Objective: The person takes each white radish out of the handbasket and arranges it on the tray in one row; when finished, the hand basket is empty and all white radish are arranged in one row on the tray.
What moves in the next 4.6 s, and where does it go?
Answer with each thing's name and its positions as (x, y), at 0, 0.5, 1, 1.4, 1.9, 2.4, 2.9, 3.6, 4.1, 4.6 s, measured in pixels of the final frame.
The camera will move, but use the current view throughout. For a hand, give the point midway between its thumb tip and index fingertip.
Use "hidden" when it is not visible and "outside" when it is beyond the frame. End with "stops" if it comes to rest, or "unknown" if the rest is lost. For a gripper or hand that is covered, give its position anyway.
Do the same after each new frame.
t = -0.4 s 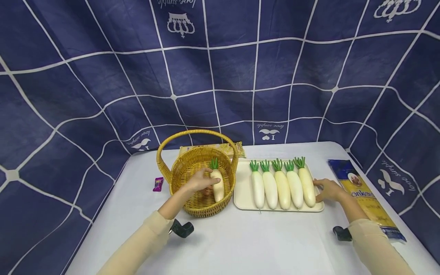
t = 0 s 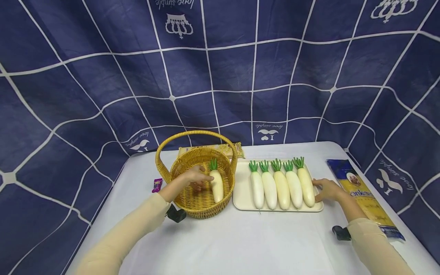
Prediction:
white radish with green leaves: (217, 184) (217, 184) (217, 184) (217, 184) (217, 185) (216, 184) (215, 180) (211, 189) (215, 207) (228, 214)
left hand: (205, 176) (209, 175) (212, 177) (215, 180) (217, 180) (216, 180) (216, 177) (210, 180) (215, 195) (231, 205)

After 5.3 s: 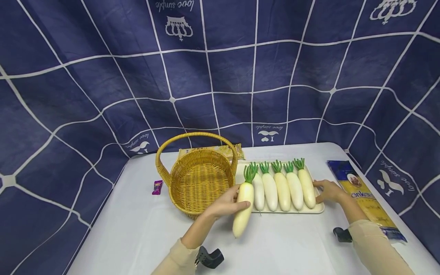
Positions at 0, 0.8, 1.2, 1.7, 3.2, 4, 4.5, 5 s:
white radish with green leaves: (243, 206) (250, 192) (250, 188) (248, 186) (241, 186) stops
left hand: (246, 197) (248, 181) (245, 179) (244, 178) (254, 183) (251, 218) (208, 202) (177, 189)

